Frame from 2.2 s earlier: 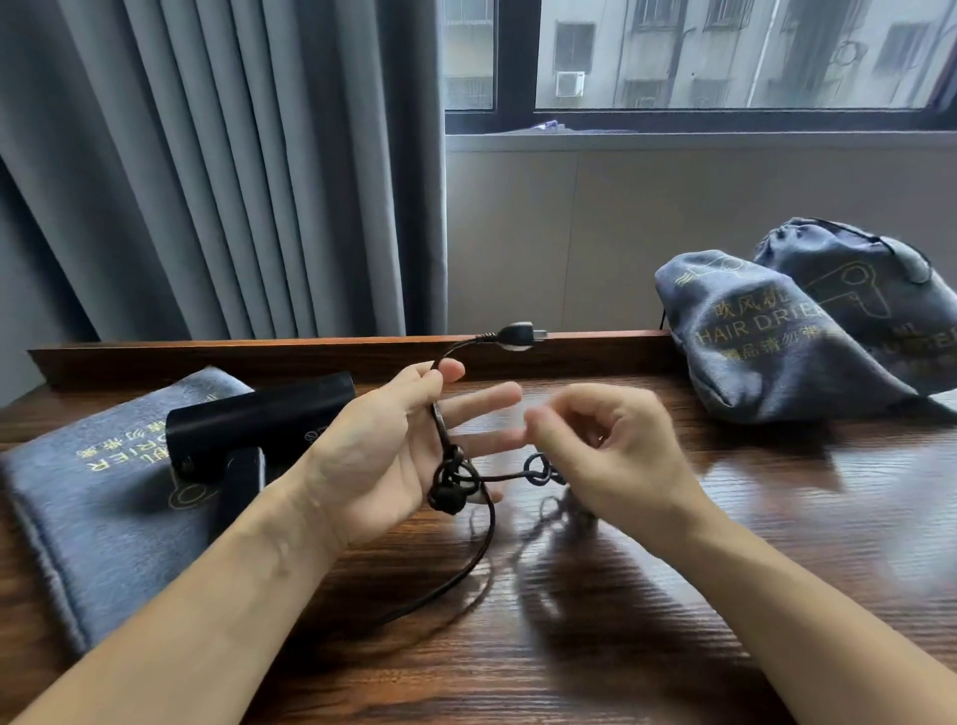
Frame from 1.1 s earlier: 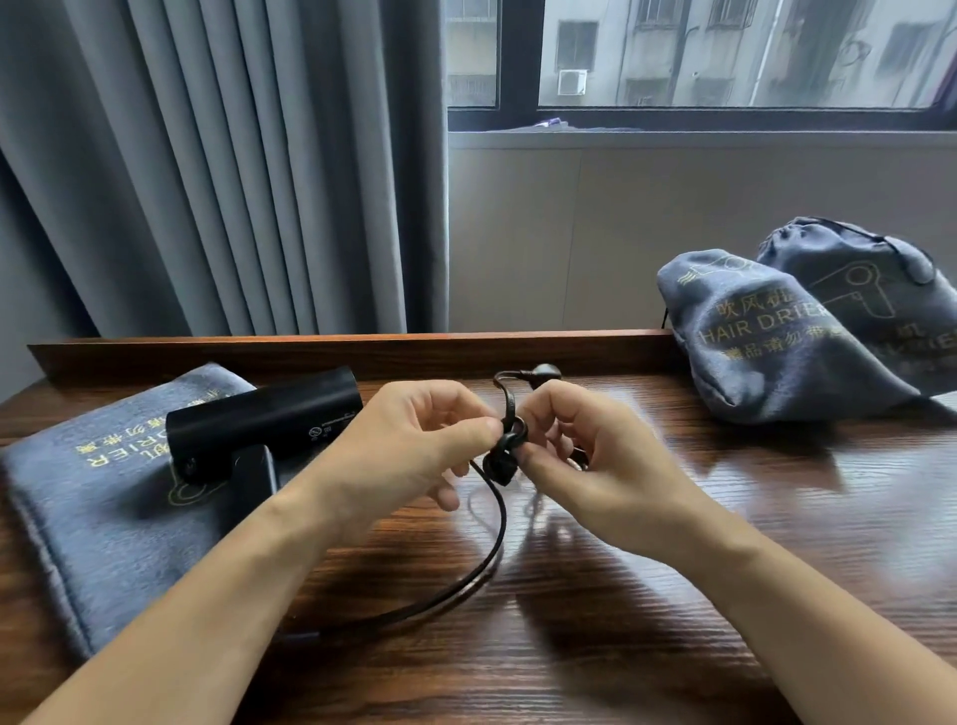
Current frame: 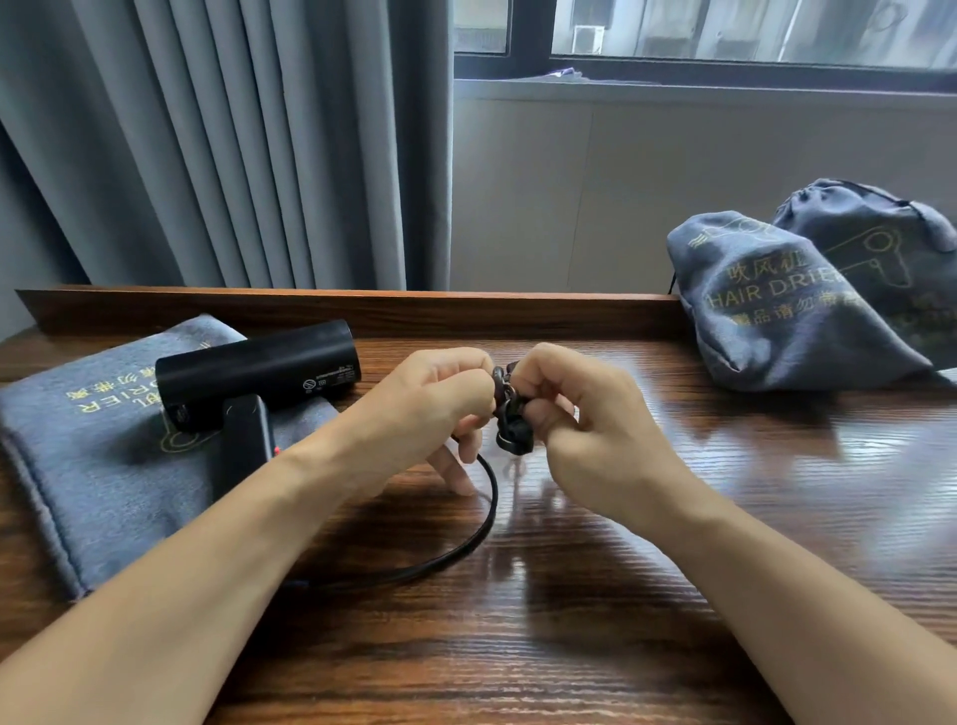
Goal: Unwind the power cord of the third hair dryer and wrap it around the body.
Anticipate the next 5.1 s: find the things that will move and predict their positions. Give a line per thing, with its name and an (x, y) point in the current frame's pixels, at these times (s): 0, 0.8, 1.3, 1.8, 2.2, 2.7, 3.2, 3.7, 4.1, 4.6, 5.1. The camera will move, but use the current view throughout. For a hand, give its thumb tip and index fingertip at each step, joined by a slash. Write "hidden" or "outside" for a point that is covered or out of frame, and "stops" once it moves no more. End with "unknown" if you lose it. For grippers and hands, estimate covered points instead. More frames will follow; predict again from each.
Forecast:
black power cord with plug: (511, 422) (518, 394) (534, 380) (530, 380) (507, 381) (503, 365) (516, 363) (511, 380) (513, 372) (478, 392) (506, 427)
left hand: (492, 406)/(497, 417) (511, 361)/(531, 369) (526, 384)/(539, 331) (511, 391)/(512, 338) (479, 386)/(489, 350) (468, 381)/(489, 351) (507, 359)/(498, 358) (502, 354)/(498, 368) (491, 352)/(493, 369) (471, 317)/(471, 356) (457, 320)/(460, 323)
right hand: (539, 418)/(528, 410) (532, 375)/(525, 391) (548, 348)/(531, 359) (546, 351)/(515, 352) (513, 360)/(504, 374) (510, 384)/(477, 398) (506, 386)/(499, 364) (488, 407)/(500, 394) (509, 387)/(487, 375) (552, 337)/(520, 335) (573, 311)/(516, 351)

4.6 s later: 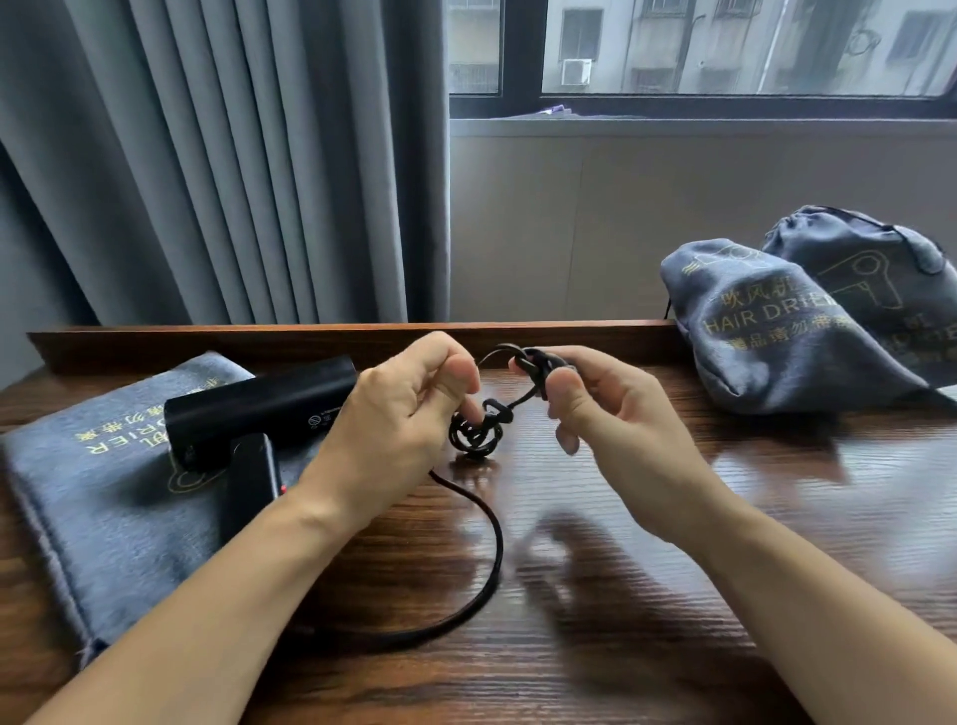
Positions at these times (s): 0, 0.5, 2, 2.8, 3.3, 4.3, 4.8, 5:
black power cord with plug: (481, 428) (510, 463) (563, 484) (598, 523) (583, 498) (547, 437) (512, 435) (500, 428)
left hand: (473, 355)/(473, 392) (459, 360)/(461, 361) (491, 377)/(496, 383) (538, 399)/(540, 395) (534, 377)/(524, 398) (475, 340)/(491, 369) (435, 343)/(458, 357) (428, 357)/(446, 362)
right hand: (552, 373)/(520, 371) (571, 350)/(517, 385) (566, 346)/(536, 380) (557, 359)/(555, 411) (559, 356)/(536, 365) (598, 349)/(602, 369) (571, 360)/(542, 381) (574, 342)/(569, 385)

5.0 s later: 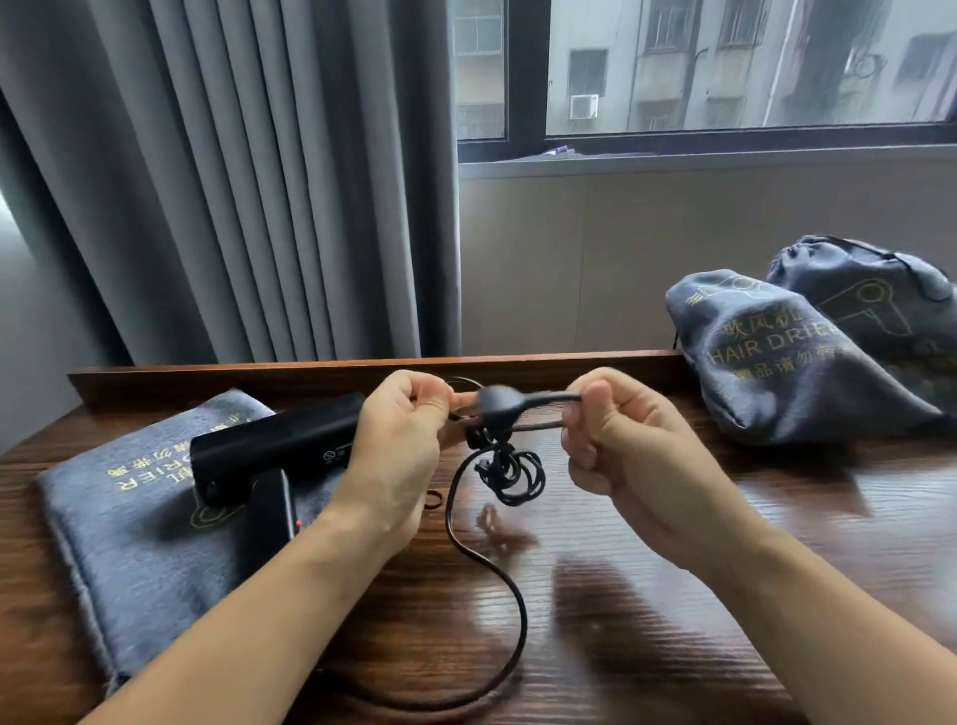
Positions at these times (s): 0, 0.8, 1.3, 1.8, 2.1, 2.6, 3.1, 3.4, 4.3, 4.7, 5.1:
black power cord with plug: (505, 463) (540, 501) (541, 505) (483, 520) (490, 541) (503, 552) (520, 570) (529, 563) (535, 556) (530, 553) (525, 535)
left hand: (436, 393)/(454, 399) (497, 411)/(510, 439) (553, 447)/(558, 426) (554, 426)/(568, 417) (515, 439)/(543, 481) (511, 433)/(545, 461) (495, 478)/(551, 410) (553, 429)/(552, 426) (491, 402)/(499, 414) (503, 422)/(498, 436) (475, 406)/(478, 422)
right hand: (573, 380)/(570, 421) (589, 382)/(597, 396) (611, 366)/(611, 366) (626, 353)/(621, 376) (625, 349)/(607, 384) (538, 421)/(542, 430) (582, 388)/(561, 423) (553, 405)/(537, 442) (533, 434)/(543, 444) (505, 445)/(537, 484) (551, 406)/(536, 456)

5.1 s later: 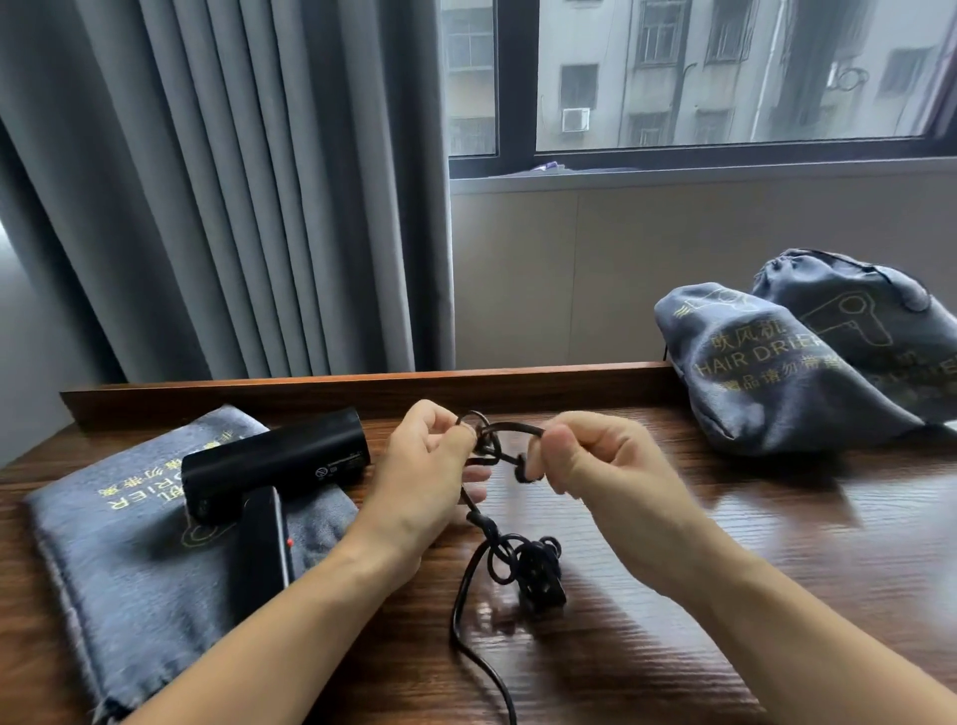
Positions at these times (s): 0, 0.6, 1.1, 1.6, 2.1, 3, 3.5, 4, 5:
black power cord with plug: (516, 550) (544, 532) (527, 515) (516, 513) (502, 470) (575, 442) (600, 405) (640, 387) (546, 486)
black hair dryer: (274, 466) (274, 466) (274, 466) (274, 466) (274, 466) (270, 477) (266, 477) (276, 468) (259, 483)
left hand: (466, 421)/(470, 436) (469, 411)/(469, 411) (464, 386)/(466, 390) (476, 396)/(465, 400) (439, 367)/(427, 376) (509, 401)/(529, 336) (454, 390)/(478, 350) (408, 295)/(360, 277) (356, 522)/(358, 556)
right hand: (539, 422)/(524, 472) (593, 385)/(576, 422) (565, 444)/(578, 383) (534, 408)/(566, 403) (489, 448)/(489, 462) (571, 394)/(564, 389) (611, 352)/(599, 370) (664, 339)/(646, 363) (576, 405)/(561, 397)

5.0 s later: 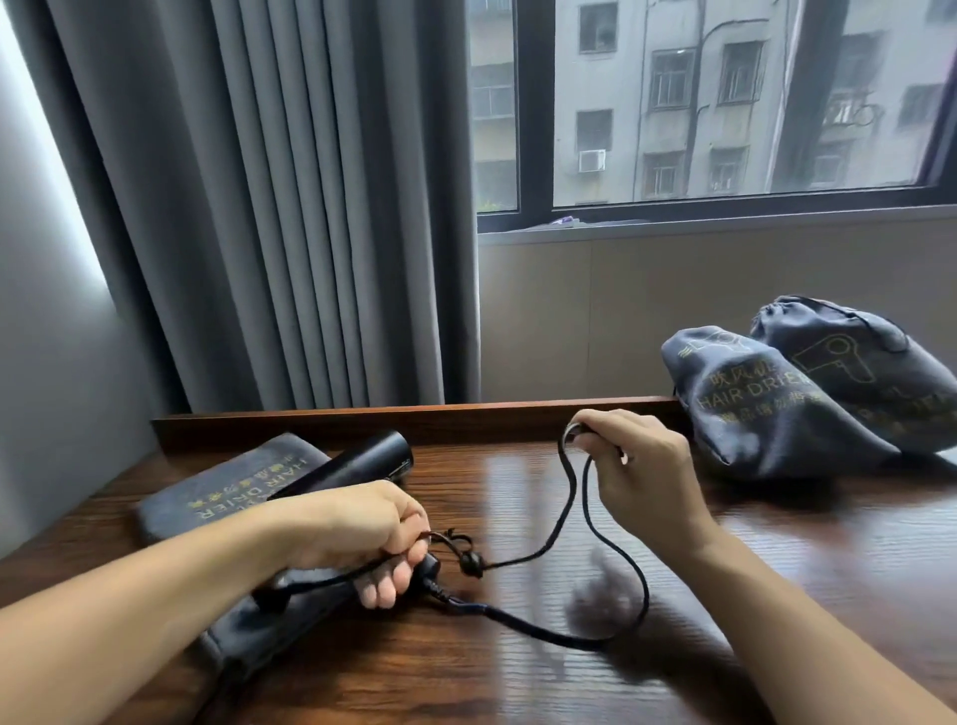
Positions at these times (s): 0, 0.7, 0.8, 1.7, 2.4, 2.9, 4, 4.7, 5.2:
black power cord with plug: (565, 501) (587, 429) (590, 423) (588, 438) (576, 523) (538, 488) (620, 450) (573, 493) (609, 517)
left hand: (406, 530)/(411, 556) (330, 432)/(342, 451) (354, 412)/(359, 431) (364, 483)/(349, 508) (567, 512)/(552, 525) (517, 457)/(516, 483) (522, 364)/(525, 383) (542, 452)/(543, 450) (562, 479)/(570, 488)
right hand: (589, 433)/(577, 427) (627, 435)/(618, 421) (634, 433)/(627, 423) (584, 442)/(578, 425) (552, 448)/(528, 463) (538, 475)/(518, 453) (598, 407)/(614, 417) (547, 447)/(545, 458) (575, 466)/(580, 475)

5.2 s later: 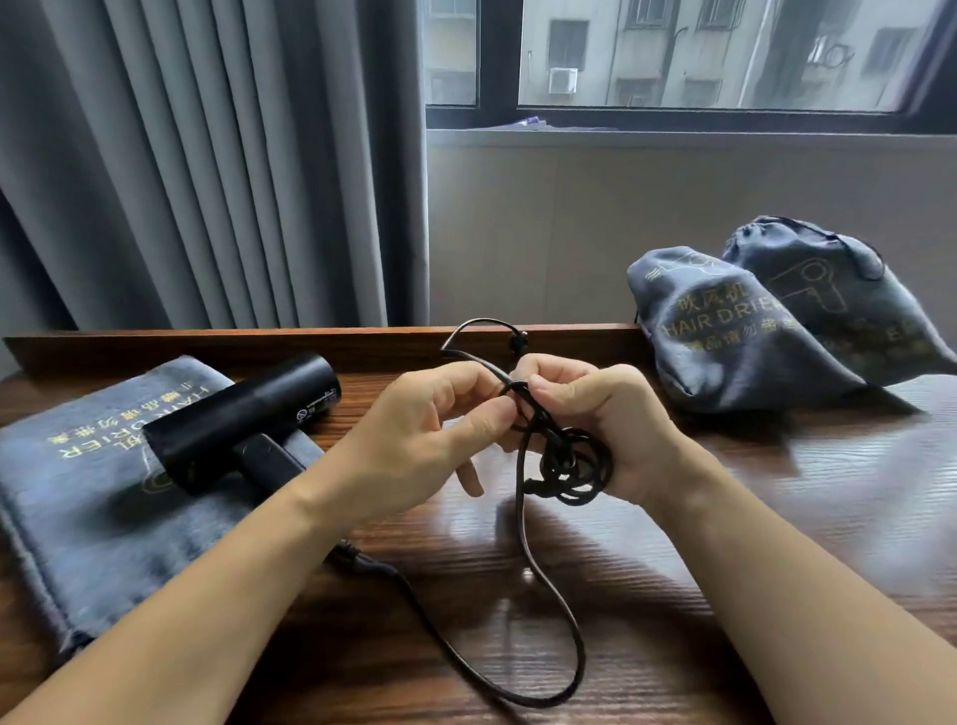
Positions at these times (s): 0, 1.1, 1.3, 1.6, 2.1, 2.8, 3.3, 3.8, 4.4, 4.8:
black power cord with plug: (561, 453) (511, 457) (491, 453) (459, 479) (452, 460) (463, 455) (458, 419) (451, 424) (472, 415) (481, 414)
left hand: (509, 409)/(517, 420) (516, 400)/(500, 413) (501, 388)/(494, 406) (497, 415)/(480, 433) (481, 389)/(464, 414) (473, 402)/(473, 414) (439, 369)/(440, 393) (433, 377)/(434, 399) (413, 384)/(421, 396) (418, 394)/(425, 408)
right hand: (524, 394)/(530, 405) (519, 344)/(496, 373) (516, 363)/(499, 385) (529, 376)/(550, 398) (532, 350)/(529, 376) (515, 370)/(558, 392) (530, 383)/(502, 361) (532, 334)/(485, 365) (587, 298)/(522, 309) (625, 288)/(626, 287)

